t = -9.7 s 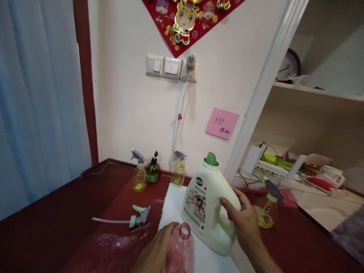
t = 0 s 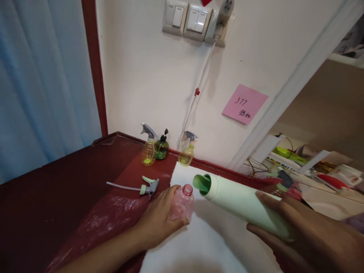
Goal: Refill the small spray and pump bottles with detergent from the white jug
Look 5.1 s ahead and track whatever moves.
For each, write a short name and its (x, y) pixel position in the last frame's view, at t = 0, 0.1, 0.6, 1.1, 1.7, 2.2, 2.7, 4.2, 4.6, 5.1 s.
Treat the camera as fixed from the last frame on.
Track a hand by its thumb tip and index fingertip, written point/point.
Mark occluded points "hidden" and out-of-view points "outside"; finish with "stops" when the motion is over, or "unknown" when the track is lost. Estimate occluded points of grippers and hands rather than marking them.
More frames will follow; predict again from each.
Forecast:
white detergent jug: (245, 203) (245, 197) (229, 176) (227, 173) stops
grey and green spray head with tube: (150, 187) (150, 187) (150, 187) (150, 187) (151, 185) (151, 178) (174, 112) (181, 170) (182, 173) (185, 177)
left hand: (185, 220)/(182, 187) (184, 219)/(181, 186) (182, 215)/(178, 185) (181, 213)/(177, 183) (151, 195)/(159, 180) (152, 185)/(155, 182) (191, 136)/(186, 119) (186, 180)/(181, 171) (188, 183)/(184, 176) (189, 185)/(186, 176)
right hand: (260, 225)/(258, 198) (260, 217)/(262, 192) (245, 172)/(253, 169) (242, 181)/(257, 172) (176, 219)/(195, 184) (177, 216)/(189, 186) (178, 216)/(189, 187) (178, 217)/(189, 187) (178, 217)/(189, 187) (179, 215)/(194, 186)

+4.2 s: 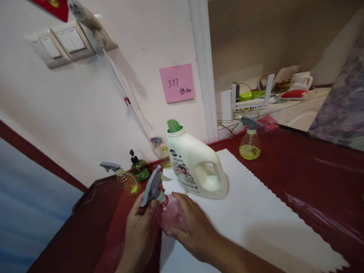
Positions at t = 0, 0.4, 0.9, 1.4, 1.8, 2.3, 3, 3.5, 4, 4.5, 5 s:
pink spray bottle: (172, 215) (172, 215) (173, 216) (169, 226) (167, 226) (166, 230) (164, 231) (164, 231) (162, 232) (161, 233) (164, 231)
grey and green spray head with tube: (155, 187) (157, 189) (161, 190) (158, 199) (156, 198) (155, 201) (153, 200) (154, 199) stops
left hand: (156, 197)/(155, 188) (159, 199)/(158, 191) (162, 199)/(161, 190) (166, 205)/(163, 189) (173, 211)/(165, 192) (171, 210)/(161, 192) (170, 205)/(163, 193) (168, 207)/(165, 192) (163, 207)/(168, 196) (164, 207)/(166, 197) (171, 206)/(166, 196)
right hand: (172, 233)/(172, 195) (172, 233)/(172, 195) (173, 230)/(176, 191) (162, 192)/(154, 192) (159, 193)/(155, 197) (159, 197)/(154, 201) (159, 195)/(152, 200) (161, 195)/(155, 198) stops

